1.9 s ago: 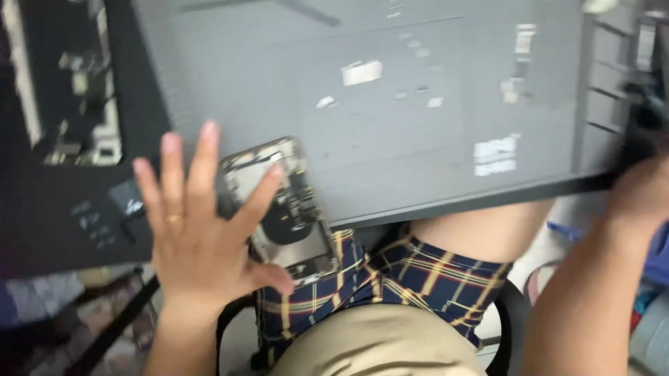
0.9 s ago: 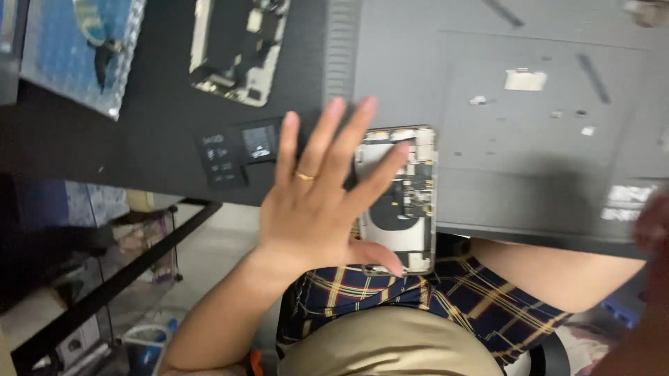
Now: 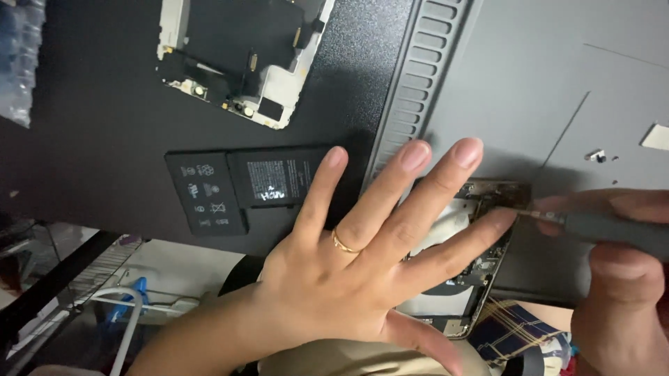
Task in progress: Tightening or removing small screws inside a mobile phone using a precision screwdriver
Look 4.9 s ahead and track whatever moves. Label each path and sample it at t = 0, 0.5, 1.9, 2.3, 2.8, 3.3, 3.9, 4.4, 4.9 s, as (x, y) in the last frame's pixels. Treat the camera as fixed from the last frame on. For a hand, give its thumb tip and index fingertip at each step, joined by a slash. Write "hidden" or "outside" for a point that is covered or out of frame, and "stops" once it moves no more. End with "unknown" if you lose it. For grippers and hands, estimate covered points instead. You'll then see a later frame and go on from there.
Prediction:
blue-gray precision screwdriver: (606, 227) (592, 230) (587, 259) (582, 262) (583, 260) (591, 265) (596, 268) (593, 270) (590, 271)
left hand: outside/(515, 208) (475, 373)/(516, 204) (495, 369)/(520, 195) (492, 365)/(519, 189) (482, 366)/(518, 189) (488, 374)/(518, 192) (490, 365)/(521, 191) (486, 370)/(520, 191) (493, 332)/(520, 189)
right hand: (621, 234)/(612, 204) (603, 238)/(602, 217) (592, 263)/(554, 253) (565, 262)/(541, 246) (568, 255)/(548, 256) (571, 283)/(549, 234) (571, 278)/(544, 227) (570, 287)/(545, 244) (575, 297)/(549, 263)

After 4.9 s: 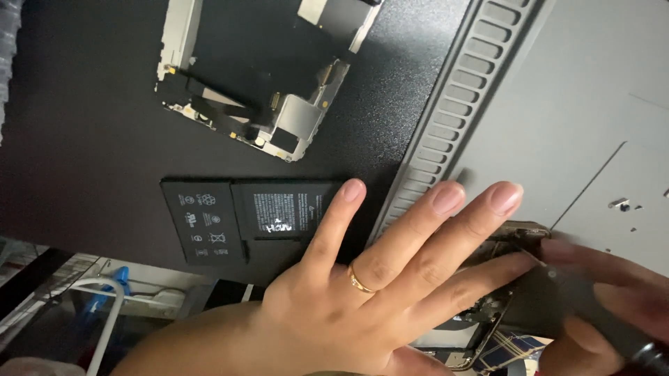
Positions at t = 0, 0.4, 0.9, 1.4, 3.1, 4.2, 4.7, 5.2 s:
open phone housing: (483, 303) (482, 304) (489, 298) (492, 299) (494, 365) (494, 316) (495, 338) (494, 330)
blue-gray precision screwdriver: (594, 306) (578, 313) (564, 319) (564, 318) hidden outside outside (626, 375)
left hand: outside/(544, 235) (527, 292)/(543, 229) (532, 279)/(540, 223) (535, 278)/(549, 227) outside/(523, 260) outside/(506, 245) outside/(502, 253) outside/(496, 248)
right hand: (578, 331)/(552, 294) (570, 339)/(550, 302) (565, 333)/(531, 267) (595, 322)/(532, 263) outside outside outside outside

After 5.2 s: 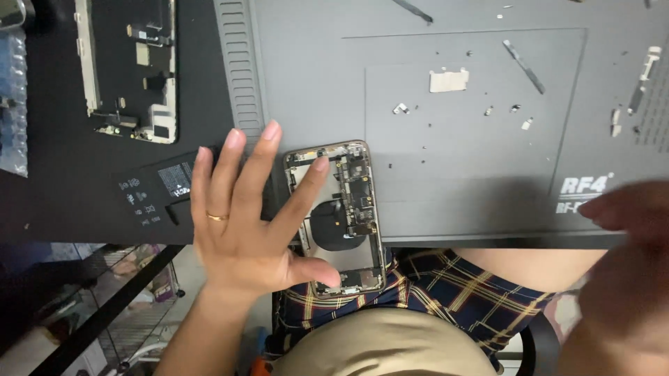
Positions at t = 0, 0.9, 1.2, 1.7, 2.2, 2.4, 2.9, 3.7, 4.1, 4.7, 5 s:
open phone housing: (334, 216) (346, 219) (340, 220) (254, 207) (256, 188) (260, 186) (260, 186) (263, 187) stops
blue-gray precision screwdriver: (476, 239) (528, 69) (549, 64) (479, 156) (401, 182) (380, 183) (374, 181) (371, 188) (413, 216) (390, 172) (391, 170)
small rectangular metal shield plate: (447, 80) (454, 101) (464, 100) (402, 173) (340, 187) (326, 185) (321, 181) (315, 191) (318, 188) (323, 184) (323, 184)
black L-shaped phone battery: (160, 188) (160, 188) (160, 188) (160, 188) (160, 188) (160, 188) (159, 174) stops
left hand: (343, 292)/(325, 162) (316, 282)/(317, 268) (316, 282)/(328, 275) (200, 242)/(193, 212) (230, 209)/(188, 183) (231, 207)/(188, 184) (231, 204)/(186, 186) stops
right hand: (613, 279)/(594, 227) (481, 93)/(495, 91) (497, 90)/(508, 86) (423, 164)/(436, 164) (386, 182)/(377, 179) (393, 170)/(369, 174) (385, 167)/(365, 167) (387, 173)/(359, 180) (399, 221)/(383, 205) (359, 182)/(361, 166) (360, 181)/(362, 168)

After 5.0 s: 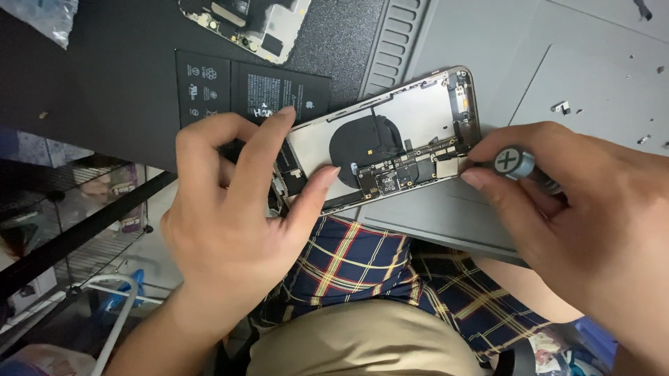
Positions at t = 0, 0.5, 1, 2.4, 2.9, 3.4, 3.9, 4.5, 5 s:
open phone housing: (373, 145) (374, 146) (373, 145) (345, 145) (346, 151) (328, 154) (315, 152) (302, 147) (277, 157)
blue-gray precision screwdriver: (525, 168) (515, 180) (493, 179) hidden outside (552, 362) outside outside outside
small rectangular metal shield plate: (462, 164) (452, 170) (447, 167) outside outside outside outside outside outside
left hand: (326, 157)/(286, 118) (326, 156)/(286, 121) (326, 157)/(286, 118) (348, 197)/(291, 131) (354, 208)/(284, 135) (337, 214)/(266, 143) (320, 206)/(274, 126) (301, 198)/(265, 110) (297, 201)/(255, 139)
right hand: (476, 170)/(482, 156) (478, 177)/(473, 163) (499, 178)/(466, 174) outside outside (525, 363)/(529, 328) outside/(590, 362) outside outside

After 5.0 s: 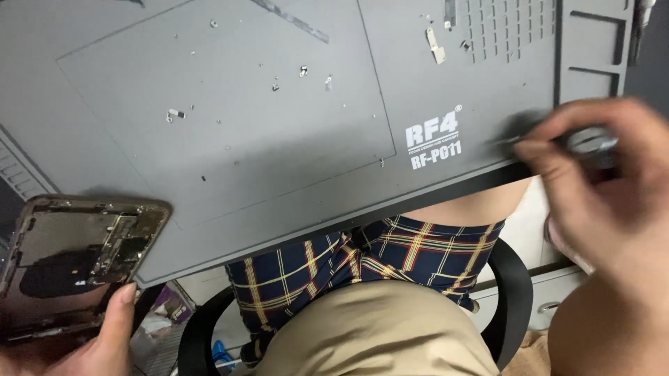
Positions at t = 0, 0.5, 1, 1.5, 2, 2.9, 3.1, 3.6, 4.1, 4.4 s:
open phone housing: (78, 266) (76, 269) (81, 262) (93, 248) (100, 239) (100, 235) (101, 233) (85, 241) (55, 283) (55, 283)
blue-gray precision screwdriver: (593, 144) (606, 179) (555, 127) (547, 172) (496, 199) (487, 205) (487, 206) (524, 272) outside outside
small rectangular metal shield plate: (509, 141) (537, 107) stops
left hand: (131, 283)/(40, 269) (123, 286)/(22, 267) (127, 290)/(3, 267) (133, 286)/outside (133, 290)/(14, 266) (131, 287)/(40, 259) (128, 286)/(48, 260) (111, 335)/(47, 295) outside outside
right hand: (524, 136)/(543, 137) (607, 174)/(600, 155) (592, 130)/(542, 103) (557, 194)/(534, 136) (485, 224)/(484, 172) (480, 230)/(475, 182) (478, 231)/(474, 183) (516, 266)/(508, 227) outside outside

